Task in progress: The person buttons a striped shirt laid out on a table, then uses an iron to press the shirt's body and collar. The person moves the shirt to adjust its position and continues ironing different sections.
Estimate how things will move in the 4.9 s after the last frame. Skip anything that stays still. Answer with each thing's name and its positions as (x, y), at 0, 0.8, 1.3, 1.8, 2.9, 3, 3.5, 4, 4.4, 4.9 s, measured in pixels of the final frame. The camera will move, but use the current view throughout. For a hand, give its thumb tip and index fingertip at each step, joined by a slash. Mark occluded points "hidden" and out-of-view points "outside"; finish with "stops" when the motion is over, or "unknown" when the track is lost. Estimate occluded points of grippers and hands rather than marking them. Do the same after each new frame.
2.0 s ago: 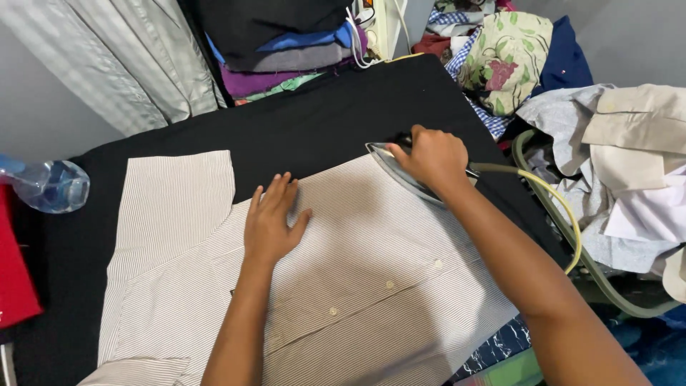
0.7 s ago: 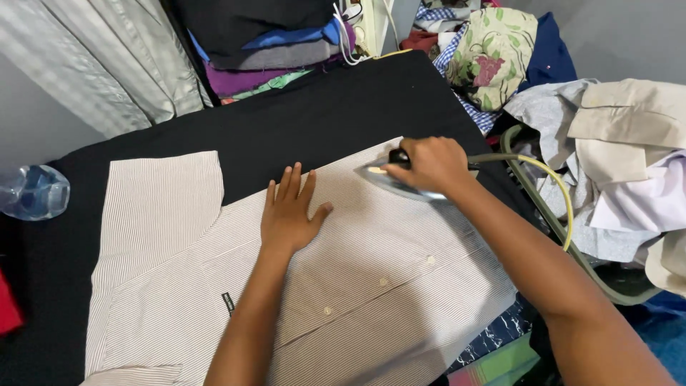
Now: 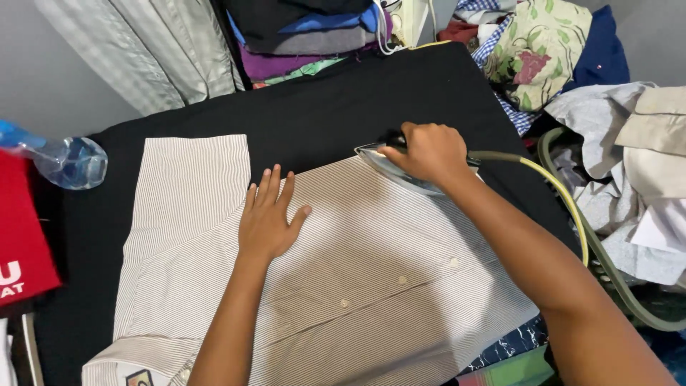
steam iron with black handle: (415, 167) (389, 171) (369, 174) (327, 189) (355, 187) (369, 195) (405, 189) (423, 181) (401, 200) (434, 213)
left hand: (311, 206)/(292, 176) (268, 220)/(234, 191) (248, 221)/(214, 196) (237, 224)/(209, 200) (238, 223)/(212, 200) (239, 223)/(212, 200) (242, 224)/(214, 201) (242, 225)/(214, 202) (326, 252)/(296, 213) (320, 279)/(289, 238)
right hand: (386, 153)/(410, 145) (360, 168)/(385, 157) (339, 182)/(363, 165) (294, 188)/(317, 174) (324, 190)/(344, 171) (342, 204)/(358, 184) (379, 191)/(397, 175) (395, 177)/(417, 169) (370, 200)/(390, 183) (407, 216)/(432, 207)

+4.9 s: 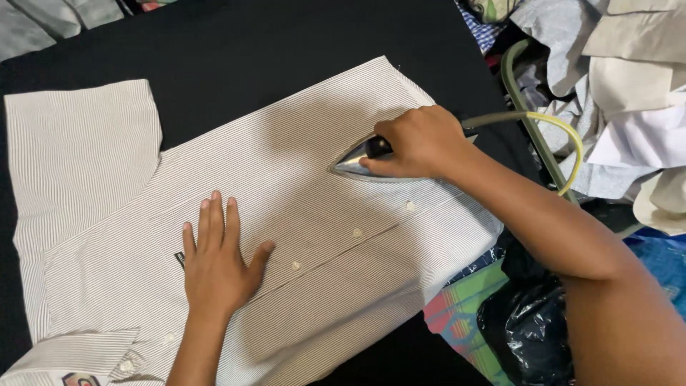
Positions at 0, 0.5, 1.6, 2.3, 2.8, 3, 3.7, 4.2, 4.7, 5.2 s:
steam iron with black handle: (394, 154) (402, 148) (450, 176) (461, 186) (458, 163) (458, 149) (443, 117) (368, 151) (335, 154) (278, 190)
left hand: (276, 243)/(233, 201) (345, 225)/(309, 175) (370, 261)/(357, 210) (413, 242)/(400, 194) (410, 243)/(395, 197) (402, 248)/(386, 199) (351, 269)/(323, 223) (312, 281)/(269, 245) (256, 299)/(204, 271) (243, 306)/(192, 280)
right hand: (364, 162)/(391, 149) (369, 146)/(398, 139) (415, 172)/(454, 163) (433, 176)/(459, 164) (434, 147)/(460, 136) (428, 133)/(462, 127) (414, 99)/(444, 94) (336, 161)/(370, 142) (298, 157)/(331, 140) (255, 220)/(273, 190)

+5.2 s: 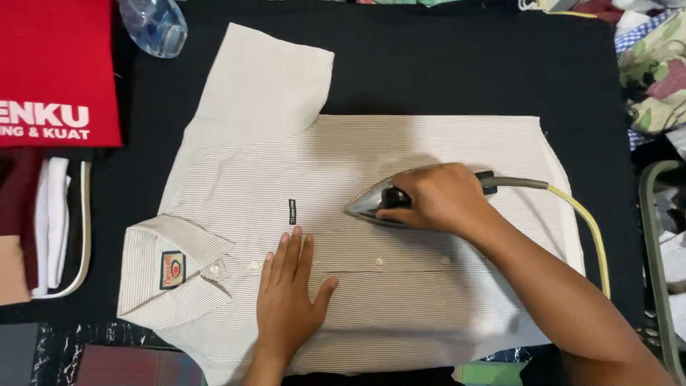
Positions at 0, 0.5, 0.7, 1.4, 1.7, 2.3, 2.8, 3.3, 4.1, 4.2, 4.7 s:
steam iron with black handle: (414, 199) (389, 183) (381, 189) (407, 177) (414, 157) (390, 154) (396, 164) (431, 206) (512, 218) (525, 221) (564, 225)
left hand: (335, 280)/(309, 236) (335, 282)/(308, 238) (333, 283)/(307, 241) (330, 286)/(303, 243) (330, 287)/(305, 243) (333, 288)/(308, 244) (333, 287)/(307, 246) (336, 292)/(312, 251) (410, 273)/(386, 222) stops
right hand: (382, 214)/(407, 197) (354, 184)/(389, 174) (348, 197)/(379, 182) (373, 177)/(408, 167) (379, 141)/(418, 137) (356, 144)/(389, 139) (363, 166)/(396, 161) (406, 229)/(434, 213) (482, 227)/(508, 219) (497, 229)/(525, 225) (529, 214)/(577, 231)

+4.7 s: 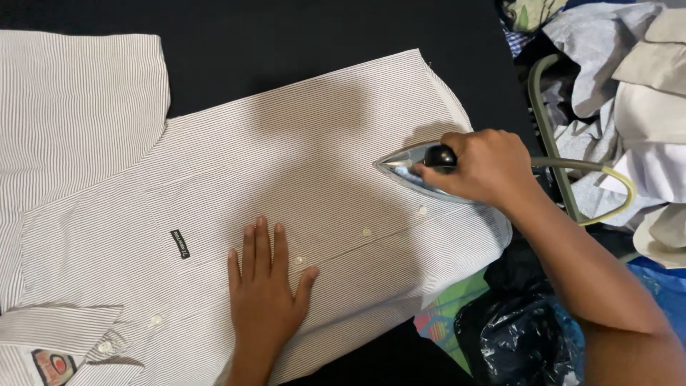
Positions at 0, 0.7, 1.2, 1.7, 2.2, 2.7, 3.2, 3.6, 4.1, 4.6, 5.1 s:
steam iron with black handle: (448, 169) (472, 188) (443, 173) (361, 151) (351, 173) (373, 173) (423, 241) (425, 256) (434, 253) (446, 263) (446, 258)
right hand: (415, 168)/(461, 171) (444, 176)/(477, 172) (415, 165)/(454, 167) (319, 131)/(355, 126) (313, 157)/(348, 144) (343, 163)/(376, 145) (402, 229)/(433, 218) (409, 244)/(439, 239) (418, 235)/(451, 234) (428, 251)/(462, 249) (430, 239)/(463, 239)

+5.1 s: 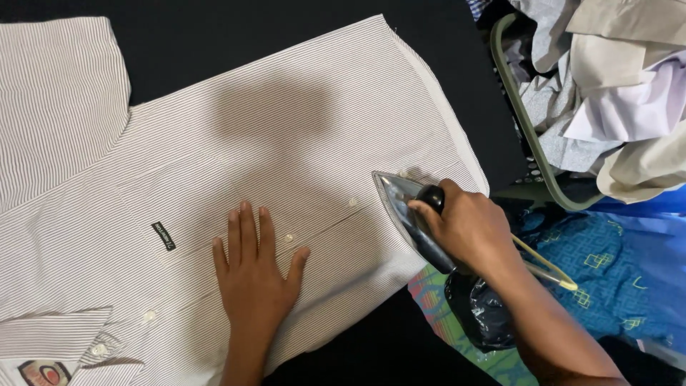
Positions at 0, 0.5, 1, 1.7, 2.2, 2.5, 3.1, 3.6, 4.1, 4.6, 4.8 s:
steam iron with black handle: (429, 220) (460, 188) (381, 133) (331, 166) (321, 182) (324, 187) (321, 181) (320, 156) (364, 110) (384, 137) (384, 142)
left hand: (306, 250)/(262, 207) (304, 251)/(259, 209) (283, 268)/(234, 232) (275, 274)/(221, 247) (275, 274)/(223, 246) stops
right hand: (412, 203)/(443, 200) (446, 178)/(472, 177) (358, 156)/(394, 140) (319, 203)/(334, 184) (317, 234)/(330, 208) (321, 238)/(335, 213) (318, 226)/(332, 205) (307, 201)/(331, 180) (357, 146)/(362, 124) (383, 189)/(394, 170) (381, 191)/(392, 172)

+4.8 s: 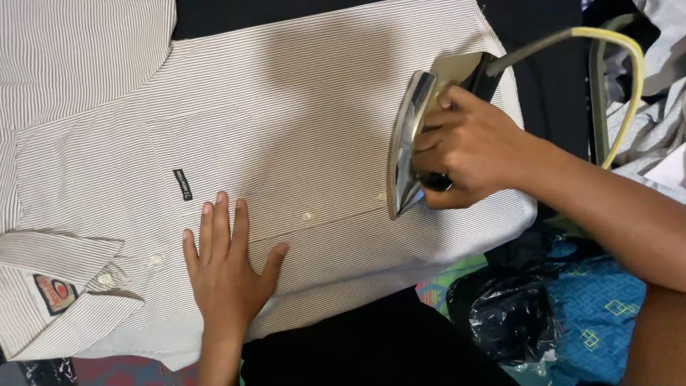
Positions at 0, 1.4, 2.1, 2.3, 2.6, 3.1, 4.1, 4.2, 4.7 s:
steam iron with black handle: (435, 135) (426, 101) (363, 117) (354, 116) (313, 139) (268, 167) (269, 173) (260, 174) (253, 178)
left hand: (286, 245)/(240, 201) (284, 243)/(238, 199) (277, 247)/(228, 203) (277, 247)/(226, 205) (273, 248)/(219, 208) (253, 262)/(193, 223) (229, 267)/(163, 235) (228, 267)/(163, 236) (224, 269)/(144, 249)
right hand: (417, 189)/(435, 171) (403, 142)/(419, 129) (339, 155)/(355, 147) (320, 152)/(349, 136) (288, 191)/(315, 168) (242, 216)/(263, 196) (248, 223)/(266, 199) (230, 214)/(253, 194) (225, 224)/(245, 206)

